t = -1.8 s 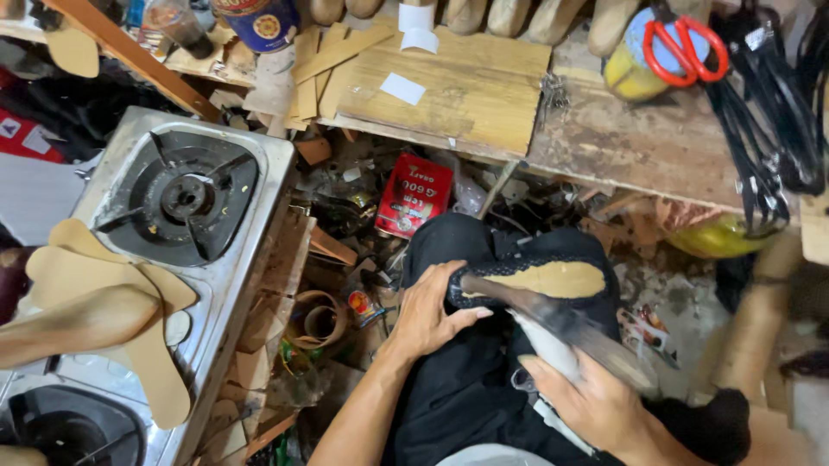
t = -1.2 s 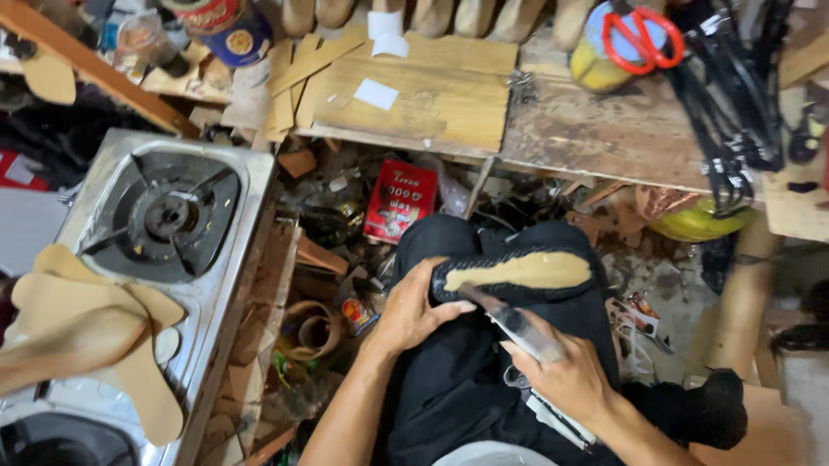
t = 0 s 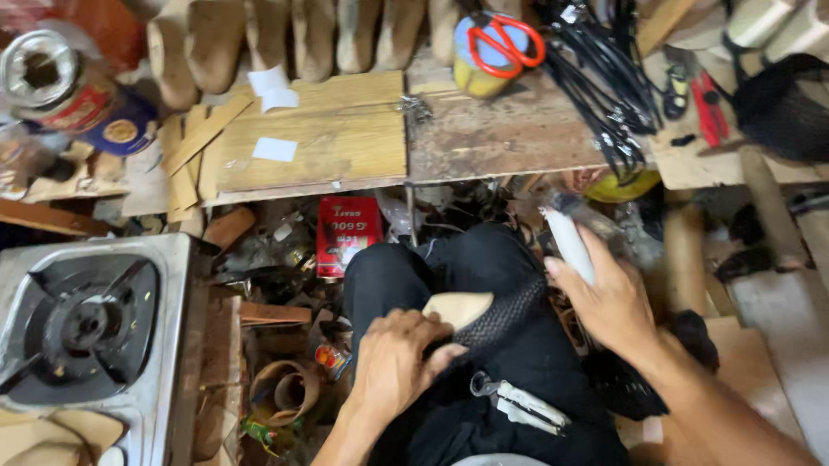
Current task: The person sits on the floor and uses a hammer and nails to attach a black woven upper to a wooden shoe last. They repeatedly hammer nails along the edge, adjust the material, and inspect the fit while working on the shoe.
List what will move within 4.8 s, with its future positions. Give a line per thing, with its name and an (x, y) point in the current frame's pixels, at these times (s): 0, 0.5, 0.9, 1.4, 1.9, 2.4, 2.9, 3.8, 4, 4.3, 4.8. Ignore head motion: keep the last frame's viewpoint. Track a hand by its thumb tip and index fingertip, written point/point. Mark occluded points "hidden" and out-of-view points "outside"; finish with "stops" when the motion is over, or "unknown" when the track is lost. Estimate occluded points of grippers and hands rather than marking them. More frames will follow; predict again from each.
hammer with white wrapped handle: (565, 236) (518, 147) (528, 155) stops
shoe last with black woven upper: (477, 317) (527, 357) (540, 353) (543, 342) (548, 302) stops
thin black strap with buckle: hidden hidden hidden hidden hidden (595, 51) (681, 16) (695, 167) (670, 252) (529, 323) (518, 366)
left hand: (455, 353)/(433, 311) (521, 407)/(483, 341) (534, 444)/(485, 353) (526, 391)/(497, 340) (498, 360)/(486, 327) (592, 141)/(605, 80) (620, 129)/(623, 75) (629, 172)/(645, 171) (531, 261)/(552, 250) (474, 346)/(485, 324) (465, 360)/(486, 369)
right hand: (556, 265)/(573, 223) (521, 169)/(522, 143) (590, 148)/(595, 139) (607, 65)/(611, 55) (602, 54)/(614, 49) (603, 70)/(600, 49) (675, 60)/(681, 44) (653, 176)/(655, 157) (603, 246)/(594, 221) (572, 324)/(548, 316) (598, 365)/(565, 356)

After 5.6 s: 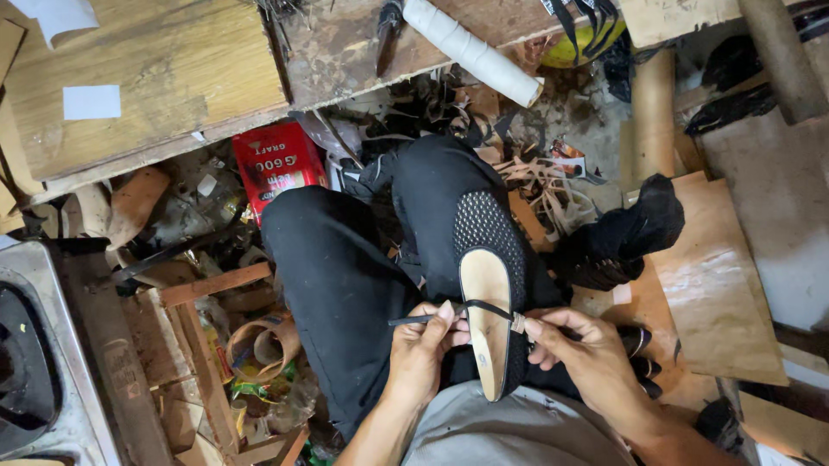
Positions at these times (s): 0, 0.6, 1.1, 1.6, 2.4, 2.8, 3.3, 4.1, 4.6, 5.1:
shoe last with black woven upper: (490, 295) (476, 301) (418, 346) (402, 355) (400, 359) (401, 364) (418, 347) (514, 261) (545, 269) (409, 244)
thin black strap with buckle: (482, 306) (463, 324) (420, 392) (409, 407) (402, 410) (406, 416) (427, 392) (508, 294) (520, 340) hidden
left hand: (445, 309)/(454, 317) (435, 307)/(438, 316) (404, 329)/(425, 327) (388, 337)/(412, 336) (389, 341)/(415, 343) (389, 353)/(430, 356) (418, 356)/(423, 336) (478, 311)/(477, 314) (488, 339)/(485, 279) (396, 296)/(359, 237)
right hand: (535, 326)/(527, 328) (509, 338)/(515, 341) (481, 377)/(485, 374) (468, 382)/(473, 386) (471, 392)/(484, 391) (474, 396)/(484, 392) (497, 360)/(492, 344) (536, 292)/(508, 269) (549, 342)/(546, 259) (428, 303)/(420, 280)

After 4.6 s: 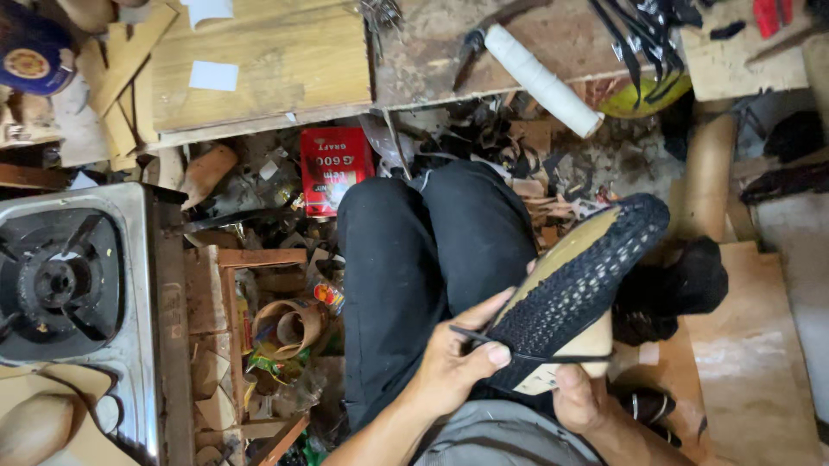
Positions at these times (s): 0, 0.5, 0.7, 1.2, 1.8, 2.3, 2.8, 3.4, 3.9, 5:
hammer with white wrapped handle: (521, 62) (521, 62) (521, 62) (521, 62) (521, 62) (521, 50) (516, 298) (484, 273) (485, 267) (553, 226)
shoe last with black woven upper: (574, 295) (452, 246) (452, 247) (455, 247) (452, 257) (457, 220) (460, 219) (468, 220) (465, 229) (452, 234)
tan cardboard strip: (129, 61) (129, 61) (129, 61) (129, 61) (129, 61) (129, 61) (129, 61) (129, 61) (129, 61) (425, 257)
left hand: (507, 351)/(512, 296) (425, 295)/(402, 233) (429, 295)/(407, 235) (434, 290)/(408, 234) (442, 292)/(413, 245) (428, 262)/(403, 213) (433, 256)/(377, 174) (432, 264)/(396, 193) (168, 101)/(152, 99) (358, 258)/(364, 267)
right hand: (567, 365)/(576, 286) (455, 305)/(451, 282) (424, 295)/(419, 280) (429, 281)/(427, 272) (429, 275)/(433, 244) (539, 89)/(554, 42) (477, 304)/(474, 267) (483, 292)/(477, 270) (486, 290)/(482, 260) (516, 263)/(530, 247)

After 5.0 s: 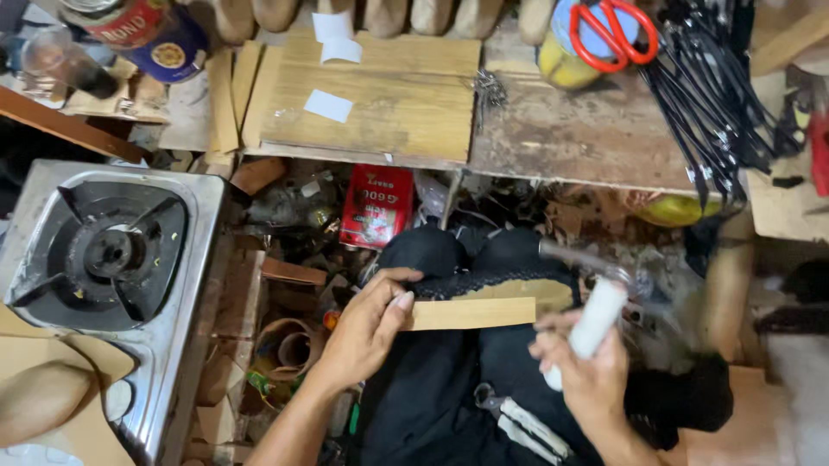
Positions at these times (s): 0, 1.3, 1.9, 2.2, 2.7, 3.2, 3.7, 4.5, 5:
hammer with white wrapped handle: (596, 313) (600, 259) (599, 259) (622, 266) (556, 348) (704, 412) (588, 316) (586, 146) (555, 149)
shoe last with black woven upper: (486, 295) (490, 289) (490, 291) (489, 288) (490, 287) (484, 288) (484, 281) (510, 270) (459, 250)
tan cardboard strip: (469, 313) (493, 295) (493, 296) (496, 292) (496, 292) (497, 292) (493, 295) (475, 318) (440, 257)
left hand: (407, 299)/(408, 308) (434, 290)/(425, 270) (433, 291)/(422, 272) (435, 286)/(424, 269) (433, 288)/(421, 272) (428, 286)/(418, 273) (433, 280)/(425, 262) (451, 280)/(438, 259) (391, 264)/(406, 256)
right hand: (546, 339)/(562, 327) (559, 287)/(578, 268) (558, 291)/(575, 270) (587, 290)/(599, 282) (543, 382)/(543, 368) (623, 389)/(621, 366) (574, 346)/(584, 330) (583, 179)/(601, 141) (561, 221)/(570, 184)

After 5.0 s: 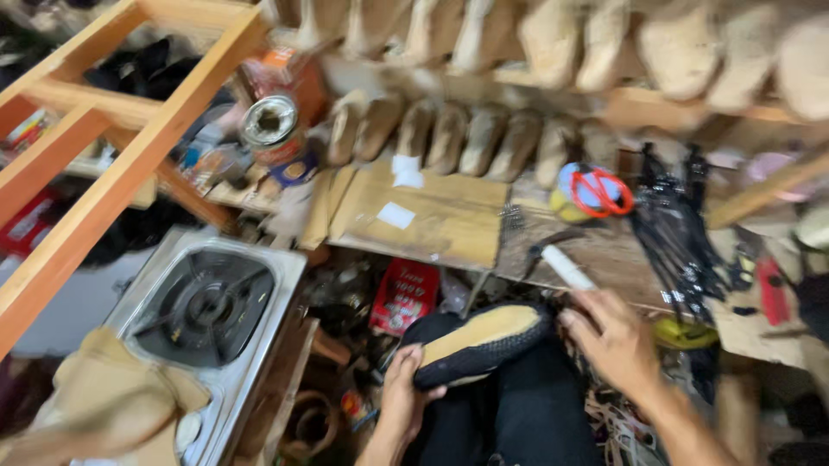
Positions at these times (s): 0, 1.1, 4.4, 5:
shoe last with black woven upper: (477, 344) (582, 302) hidden hidden
left hand: (420, 346)/(432, 341) (522, 421)/(524, 400) unknown
right hand: (567, 324)/(575, 295) (577, 354)/(588, 320) (508, 394)/(516, 381) (493, 404)/(504, 353)

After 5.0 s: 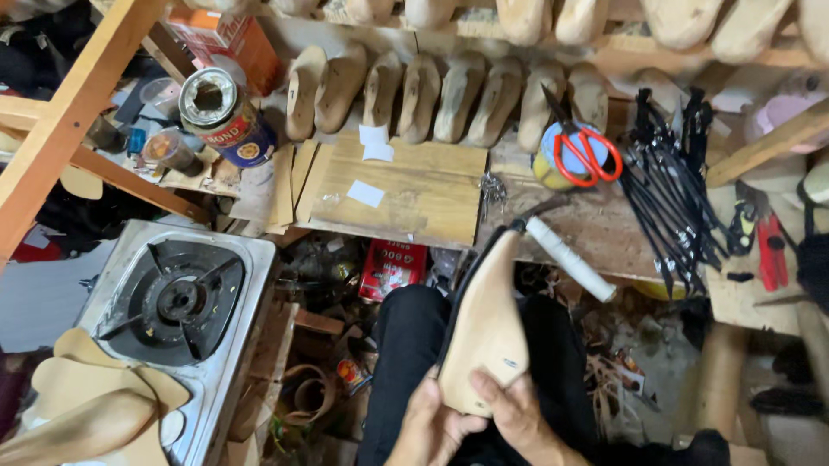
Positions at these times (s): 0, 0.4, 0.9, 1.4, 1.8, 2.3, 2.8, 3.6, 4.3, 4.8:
bare wooden shoe last: (486, 330) (463, 377) (475, 362) (476, 356) stops
left hand: (426, 380)/(449, 350) (419, 353)/(420, 330) (421, 337)/(423, 326) (426, 334)/(427, 318) (362, 390)/(357, 368) outside outside (397, 372)/(386, 343) (427, 354)/(419, 323) (428, 353)/(420, 322)
right hand: (476, 382)/(488, 327) (519, 406)/(489, 365) (491, 387)/(491, 345) (490, 380)/(493, 336) (556, 385)/(565, 359) (530, 442)/(537, 423) (530, 434)/(537, 416) (531, 426)/(535, 411) (578, 364)/(582, 353) (707, 328)/(720, 311)

